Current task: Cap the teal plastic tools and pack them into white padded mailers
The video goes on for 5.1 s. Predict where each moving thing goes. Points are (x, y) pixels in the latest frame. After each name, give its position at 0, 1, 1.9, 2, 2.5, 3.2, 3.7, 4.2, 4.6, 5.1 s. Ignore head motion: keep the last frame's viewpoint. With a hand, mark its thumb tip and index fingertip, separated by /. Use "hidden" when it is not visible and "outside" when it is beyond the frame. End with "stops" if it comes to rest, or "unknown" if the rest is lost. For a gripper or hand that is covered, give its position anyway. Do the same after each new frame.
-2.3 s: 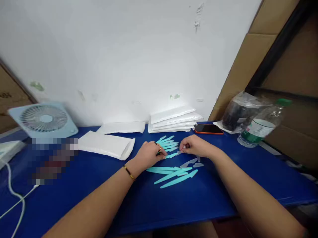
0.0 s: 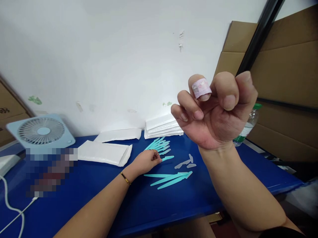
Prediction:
teal plastic tool: (165, 159) (163, 152) (168, 156) stops
teal plastic tool: (169, 178) (169, 178) (172, 176) (171, 174) (163, 145) (163, 148) hidden hidden hidden hidden
teal plastic tool: (161, 176) (161, 176) (161, 176) (161, 176) (161, 176) (161, 176) (168, 173) (163, 150) (166, 152) (166, 151)
clear plastic cap: (186, 162) (174, 149) hidden hidden hidden hidden hidden hidden hidden hidden
clear plastic cap: (191, 158) (191, 158) (189, 155) (186, 148) (182, 136) (172, 144) hidden hidden hidden hidden
clear plastic cap: (178, 166) (178, 166) (178, 166) (178, 166) (178, 166) (178, 166) (181, 160) (177, 142) (175, 149) (174, 147)
left hand: (162, 160)/(158, 162) (160, 153)/(160, 155) (168, 179)/(165, 177) (166, 173)/(164, 173) (160, 150)/(159, 148) (159, 150)/(159, 149) (166, 176)/(164, 173) (157, 150)/(157, 154) stops
right hand: (252, 65)/(210, 102) (178, 150)/(178, 150) (191, 158)/(190, 155) (187, 151)/(186, 149) (182, 133)/(183, 133) (174, 145)/(174, 144) (183, 164)/(182, 162) (183, 145)/(184, 144) (182, 149)/(181, 148) (180, 149)/(179, 148)

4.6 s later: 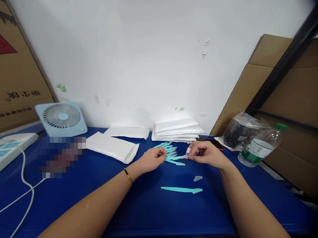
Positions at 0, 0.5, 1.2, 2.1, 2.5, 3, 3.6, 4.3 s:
teal plastic tool: (182, 190) (182, 190) (182, 190) (181, 178) (181, 177) (181, 177) hidden hidden
clear plastic cap: (198, 178) (198, 178) (198, 178) (196, 177) (195, 176) (191, 176) hidden hidden
bunch of teal plastic tools: (166, 149) (166, 149) (166, 149) (166, 149) (166, 149) (166, 149) (175, 159) (184, 193)
left hand: (166, 156)/(165, 160) (167, 155)/(164, 159) (165, 157)/(165, 158) (175, 181)/(173, 180) (175, 181)/(173, 180) (175, 181)/(173, 180) (173, 172)/(167, 146) (171, 180)/(172, 173)
right hand: (193, 158)/(191, 157) (190, 157)/(189, 157) (191, 170)/(188, 164) (200, 180)/(197, 177) (199, 176)/(197, 174) (194, 177)/(192, 175) (186, 169)/(183, 165) (180, 180)/(176, 173)

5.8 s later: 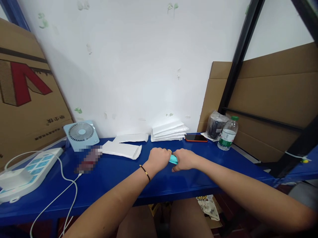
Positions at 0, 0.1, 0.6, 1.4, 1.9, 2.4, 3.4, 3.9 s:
bunch of teal plastic tools: (173, 159) (175, 164) (173, 158) (172, 150) (168, 138) hidden hidden hidden
white padded mailer: (121, 149) (121, 149) (120, 150) (136, 152) (156, 151) (156, 146) (172, 174) (170, 161)
left hand: (167, 155)/(167, 155) (170, 158)/(169, 159) (122, 156)/(136, 142) (139, 158)/(145, 148) (167, 150)/(166, 137) (163, 145)/(161, 130) (169, 202)/(178, 196) (177, 198)/(176, 189)
right hand: (174, 170)/(176, 164) (172, 179)/(174, 177) (176, 172)/(180, 167) (180, 152)/(178, 150) (169, 134)/(171, 137) (171, 122)/(161, 121) (186, 191)/(186, 191) (180, 172)/(176, 170)

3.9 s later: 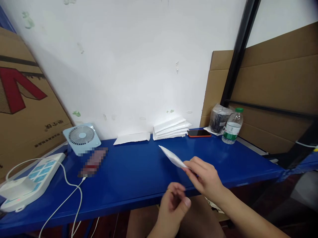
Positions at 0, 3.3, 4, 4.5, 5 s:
white padded mailer: (175, 159) (135, 134) stops
white padded mailer: (169, 123) (165, 112) (164, 152) (158, 145) (148, 143)
bunch of teal plastic tools: hidden hidden hidden (180, 155) (171, 157)
right hand: (187, 171)/(182, 169) (175, 103)/(173, 103) (186, 143)/(185, 143) (180, 145)/(177, 144) (172, 162)/(170, 151)

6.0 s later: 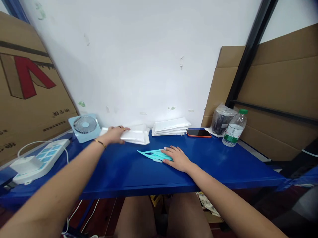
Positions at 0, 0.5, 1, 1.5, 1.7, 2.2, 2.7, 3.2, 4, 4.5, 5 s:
white padded mailer: (126, 136) (130, 144) stops
bunch of teal plastic tools: (157, 155) (164, 148) stops
left hand: (124, 143)/(129, 129) (156, 156)/(158, 151) (165, 146)/(163, 147) (162, 141)/(162, 146) (161, 142)/(161, 146) (160, 148)/(157, 148) (162, 143)/(160, 144) (162, 149)/(161, 150) (163, 148)/(161, 150) (166, 152)/(163, 152) (164, 151)/(162, 151)
right hand: (164, 161)/(161, 151) (174, 145)/(173, 145) (174, 144)/(173, 145) (172, 144)/(172, 144) (173, 145)/(173, 145) (171, 145)/(172, 144) (174, 142)/(176, 142) (173, 149)/(175, 148) (177, 148)/(179, 148) (177, 152)/(179, 151) (178, 153)/(179, 151)

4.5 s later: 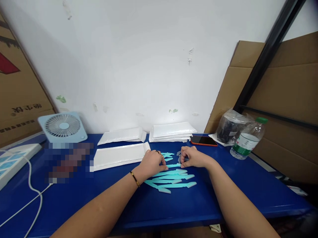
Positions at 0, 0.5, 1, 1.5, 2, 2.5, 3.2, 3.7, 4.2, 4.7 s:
teal plastic tool: hidden (168, 173) (162, 160) hidden hidden hidden hidden hidden hidden hidden
teal plastic tool: hidden hidden hidden (171, 177) (171, 176) (165, 161) hidden hidden hidden hidden
teal plastic tool: hidden hidden hidden hidden (175, 179) (175, 179) (165, 162) hidden hidden hidden
teal plastic tool: hidden hidden hidden hidden hidden (164, 185) (164, 185) (164, 185) (164, 182) (161, 170)
left hand: (168, 167)/(164, 167) (166, 166)/(162, 166) (160, 161)/(157, 161) (166, 168)/(163, 168) (168, 175)/(164, 173) (161, 162)/(158, 162) (161, 167)/(158, 165) (169, 184)/(164, 183) (165, 178)/(162, 177) (164, 168)/(160, 167)
right hand: (181, 168)/(183, 166) (184, 170)/(185, 167) (184, 160)/(187, 158) (179, 169)/(182, 167) (181, 174)/(183, 171) (183, 162)/(186, 160) (186, 166)/(189, 164) (180, 182)/(181, 177) (179, 181)/(180, 176) (183, 165)/(186, 163)

